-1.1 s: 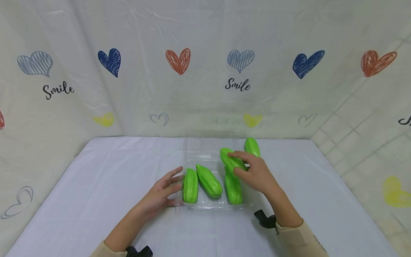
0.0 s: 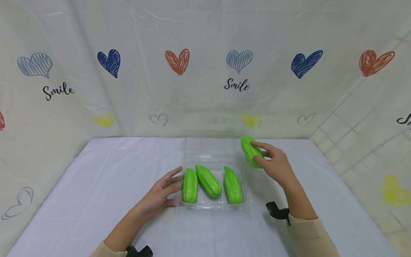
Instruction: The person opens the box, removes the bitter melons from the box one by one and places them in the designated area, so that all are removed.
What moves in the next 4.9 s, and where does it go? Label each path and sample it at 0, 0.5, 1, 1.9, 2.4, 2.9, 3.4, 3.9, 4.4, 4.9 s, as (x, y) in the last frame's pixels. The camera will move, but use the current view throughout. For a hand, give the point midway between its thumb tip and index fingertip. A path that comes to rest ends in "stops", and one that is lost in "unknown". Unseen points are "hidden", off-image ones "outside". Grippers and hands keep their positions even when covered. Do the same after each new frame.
green bitter melon: (252, 153) (258, 151) (260, 146) (267, 146) (267, 147) (266, 148) stops
right hand: (258, 150) (264, 148) (267, 145) (272, 145) (274, 145) (272, 145) (270, 147) (269, 146) (268, 146) (255, 144)

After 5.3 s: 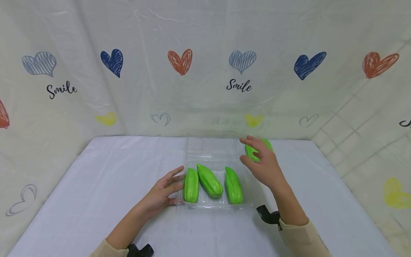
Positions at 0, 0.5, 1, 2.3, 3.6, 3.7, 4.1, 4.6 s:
green bitter melon: (210, 181) (210, 181) (210, 181) (209, 180) (210, 177) (210, 176) (213, 174) (219, 167)
right hand: (247, 148) (227, 163) (214, 175) (210, 187) (211, 186) (212, 185) (214, 182) (221, 175)

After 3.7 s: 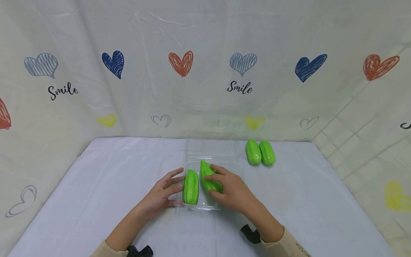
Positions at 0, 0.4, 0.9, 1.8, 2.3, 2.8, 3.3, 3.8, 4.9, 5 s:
green bitter melon: (211, 178) (213, 176) (220, 169) (232, 159) (242, 155) (251, 150) (258, 148) (265, 147) (280, 146) (280, 146)
right hand: (212, 187) (215, 184) (221, 177) (234, 166) (243, 161) (254, 156) (262, 153) (269, 151) (284, 147) (285, 147)

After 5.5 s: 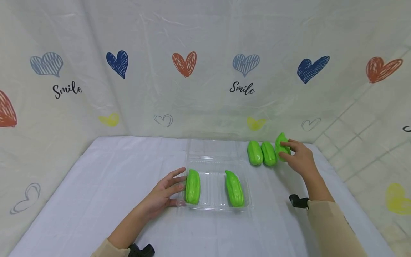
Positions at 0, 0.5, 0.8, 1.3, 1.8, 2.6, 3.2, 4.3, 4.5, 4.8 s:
right hand: (286, 149) (287, 152) (286, 153) (285, 154) (285, 151) (269, 146) (255, 150) (237, 166) (234, 169) (230, 176)

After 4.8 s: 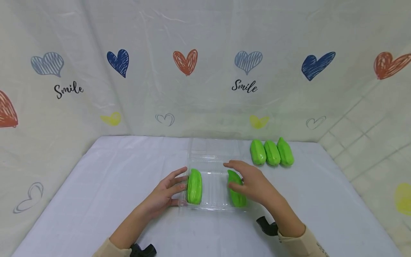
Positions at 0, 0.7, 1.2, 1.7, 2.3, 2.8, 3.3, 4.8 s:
green bitter melon: (237, 189) (231, 192) (228, 193) (226, 192) (225, 189) (226, 185) (234, 178) (262, 171)
right hand: (232, 176) (229, 183) (226, 187) (224, 192) (224, 191) (226, 187) (234, 179) (262, 163)

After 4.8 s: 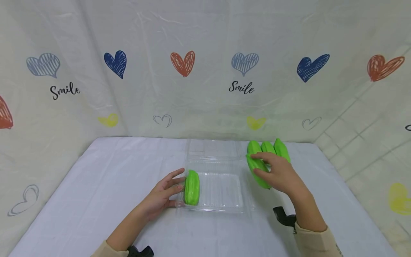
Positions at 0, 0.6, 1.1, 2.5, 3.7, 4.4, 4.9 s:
green bitter melon: (259, 171) (264, 172) (269, 174) (272, 179) (270, 181) stops
right hand: (259, 164) (265, 164) (268, 165) (270, 171) stops

